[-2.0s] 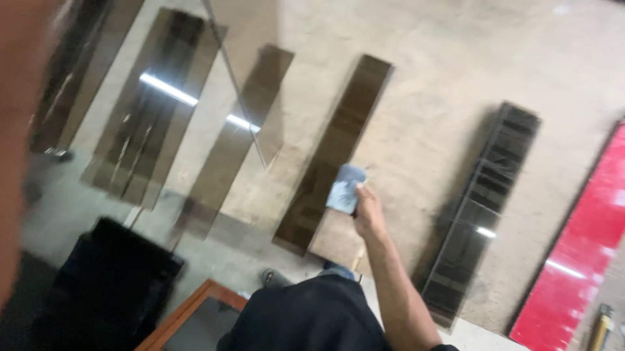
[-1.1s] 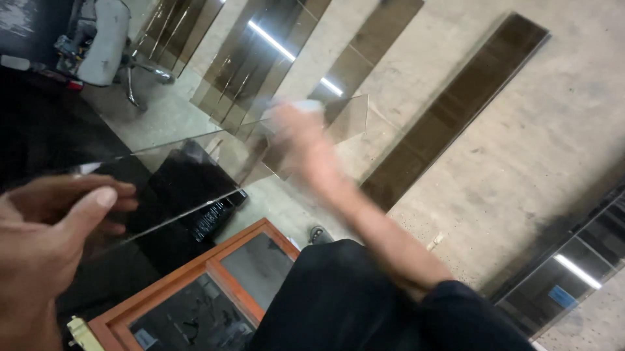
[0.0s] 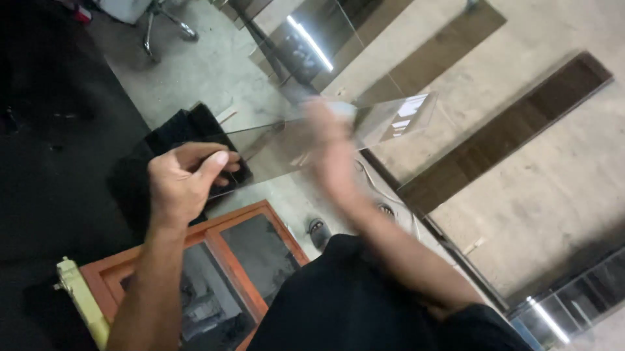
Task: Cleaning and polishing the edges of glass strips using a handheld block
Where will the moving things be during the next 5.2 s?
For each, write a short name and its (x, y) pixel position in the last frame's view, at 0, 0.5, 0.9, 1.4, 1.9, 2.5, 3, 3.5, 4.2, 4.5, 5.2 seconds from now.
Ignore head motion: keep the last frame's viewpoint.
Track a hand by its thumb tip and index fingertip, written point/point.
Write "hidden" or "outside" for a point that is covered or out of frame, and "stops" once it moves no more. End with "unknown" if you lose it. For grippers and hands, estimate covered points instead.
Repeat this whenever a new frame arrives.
blue-grey sanding block: (322, 109) (181, 151) (204, 151) (220, 155) (432, 119) (448, 112) (406, 123) (196, 173) (441, 119) (487, 104) (525, 220)
tinted glass strip: (303, 144) (297, 143) (318, 140) (312, 146) (325, 142) (353, 140) (311, 149) (309, 152) (325, 155) (337, 150) (462, 109)
left hand: (229, 156)/(227, 149) (206, 166)/(207, 145) (232, 154)/(223, 157) (219, 158)/(210, 170) (233, 157)/(232, 153) (228, 168)/(231, 164) (234, 162)/(232, 161) (228, 182)/(220, 163) (235, 178)/(234, 170) (226, 180)/(231, 174) (371, 156)/(377, 156)
right hand: (315, 133)/(307, 104) (198, 175)/(171, 153) (231, 180)/(207, 153) (228, 177)/(217, 154) (434, 142)/(422, 117) (458, 122)/(452, 115) (412, 154)/(400, 149) (228, 191)/(209, 165) (445, 133)/(439, 128) (490, 114)/(488, 109) (543, 222)/(536, 219)

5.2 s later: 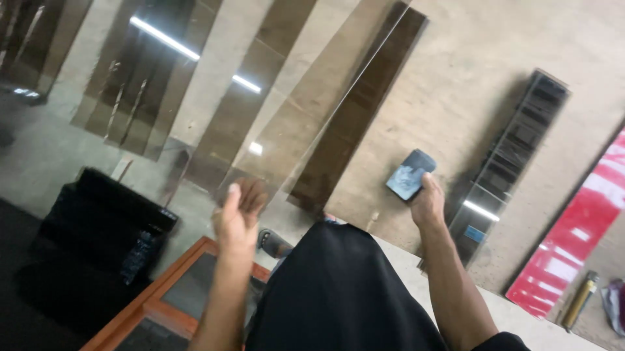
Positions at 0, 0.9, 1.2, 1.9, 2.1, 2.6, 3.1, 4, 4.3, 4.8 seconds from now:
blue-grey sanding block: (410, 175) (409, 175) (407, 173) (405, 179) (401, 183) (287, 113) (115, 24) outside (40, 2) outside
tinted glass strip: (308, 102) (359, 102) stops
tinted glass strip: (246, 88) (246, 88) (246, 88) (246, 88) (246, 88) (156, 71) (135, 11) (99, 5) (112, 17) (103, 34)
left hand: (234, 189)/(243, 184) (294, 201)/(285, 212) (332, 209)/(303, 167) (202, 172)/(215, 180) (218, 170)/(227, 174) (103, 136)/(114, 135) (27, 85)/(34, 78) (4, 47)/(20, 44) (24, 59)/(36, 64) (8, 60)/(21, 62)
right hand: (423, 171)/(418, 169) (419, 168)/(414, 171) (420, 166)/(416, 168) (415, 181)/(415, 172) (406, 184)/(407, 180) (287, 118)/(300, 110) (159, 39)/(155, 23) (227, 7)/outside (72, 60)/(22, 7) (128, 12)/outside

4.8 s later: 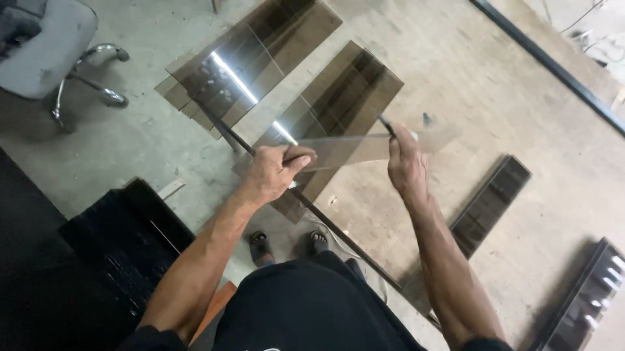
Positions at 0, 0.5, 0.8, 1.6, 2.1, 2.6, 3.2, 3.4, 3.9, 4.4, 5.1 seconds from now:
blue-grey sanding block: (393, 129) (299, 158) (316, 157) (438, 148) (456, 151) (440, 152) (387, 149) (344, 163) (442, 154) (431, 190) (419, 221)
tinted glass strip: (361, 149) (368, 156) (374, 154) (413, 142) (413, 145) (401, 156) (413, 157) (412, 155) (424, 149) (453, 81) (571, 110)
left hand: (307, 157)/(310, 159) (309, 164)/(309, 161) (316, 162)/(319, 159) (333, 150)/(345, 134) (331, 155)/(342, 138) (324, 158)/(337, 144) (325, 153)/(331, 159) (321, 156)/(342, 146) (329, 143)/(349, 135) (462, 52)/(482, 23) outside
right hand: (388, 142)/(379, 123) (321, 184)/(299, 149) (345, 175)/(330, 151) (449, 161)/(445, 148) (459, 161)/(456, 156) (437, 165)/(427, 142) (389, 172)/(378, 152) (363, 189)/(353, 159) (445, 174)/(443, 153) (441, 198)/(441, 196) (432, 220)/(423, 226)

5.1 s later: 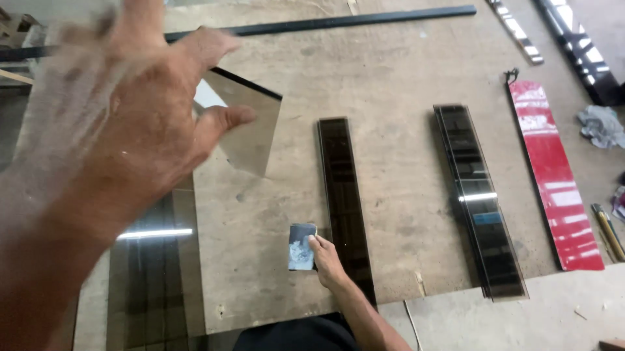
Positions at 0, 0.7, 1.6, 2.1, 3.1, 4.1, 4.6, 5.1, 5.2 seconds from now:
blue-grey sanding block: (302, 247) (296, 196) (225, 203) (178, 234) outside outside (170, 297) (257, 205) (251, 218)
tinted glass strip: (239, 122) (119, 223) (120, 306) (111, 331) outside outside outside (149, 332) (149, 333)
left hand: (254, 127)/(217, 41) outside outside outside outside outside outside outside outside
right hand: (310, 236)/(308, 247) (301, 200)/(302, 211) (228, 217)/(216, 203) (185, 257)/(167, 241) outside outside (202, 307)/(176, 302) (264, 211)/(260, 208) (256, 220)/(239, 214)

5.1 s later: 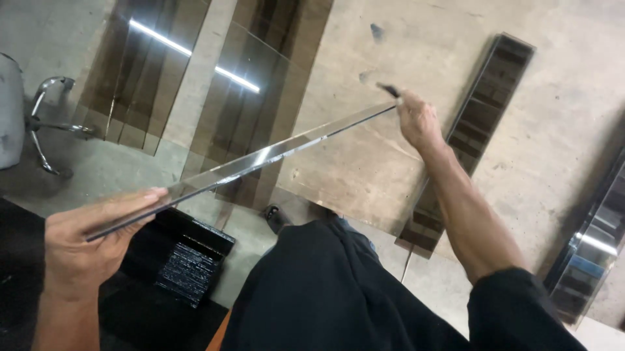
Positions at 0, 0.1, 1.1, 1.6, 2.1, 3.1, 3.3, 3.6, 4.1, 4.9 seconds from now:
blue-grey sanding block: (391, 92) (380, 101) (103, 211) (264, 150) (418, 93) (398, 43) (301, 86) (85, 147) (312, 89) (430, 86)
tinted glass strip: (269, 156) (268, 157) (213, 168) (210, 170) (261, 138) (241, 126) (239, 128) (241, 131) (227, 146) (250, 118)
left hand: (159, 216)/(154, 196) (162, 217)/(157, 197) (140, 198)/(140, 195) (147, 204)/(143, 190) (138, 182)/(134, 171) (113, 160)/(121, 160) (128, 159)/(133, 155) (101, 168)/(112, 159) (133, 186)/(135, 171) (108, 148)/(112, 121)
right hand: (396, 102)/(390, 97) (385, 106)/(370, 90) (157, 220)/(108, 204) (288, 180)/(260, 155) (430, 107)/(420, 95) (398, 63)/(401, 46) (292, 108)/(290, 80) (93, 169)/(112, 178) (322, 106)/(306, 92) (438, 95)/(434, 107)

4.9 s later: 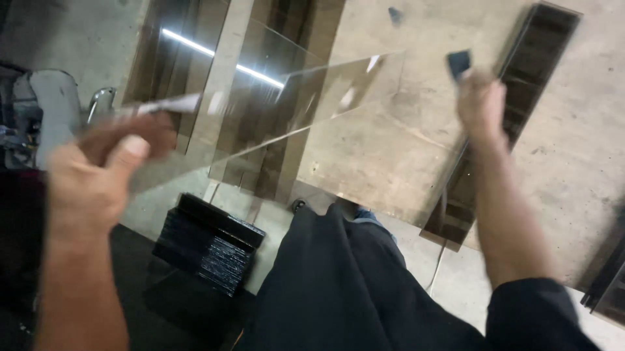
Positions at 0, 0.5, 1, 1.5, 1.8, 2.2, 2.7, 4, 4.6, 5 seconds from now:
blue-grey sanding block: (459, 68) (408, 143) (418, 48) (184, 42) (275, 43) (329, 48) (307, 85) (410, 118) (466, 284) (504, 303)
tinted glass strip: (269, 112) (271, 69) (276, 3) (213, 88) (209, 97) (228, 104) (250, 115) (210, 184) (351, 161) (468, 156)
right hand: (467, 78)/(464, 91) (422, 138)/(415, 143) (417, 62)/(412, 71) (216, 84)/(171, 40) (238, 104)/(246, 44) (322, 78)/(313, 41) (334, 111)/(319, 111) (399, 155)/(399, 154) (475, 288)/(473, 291) (515, 305)/(514, 313)

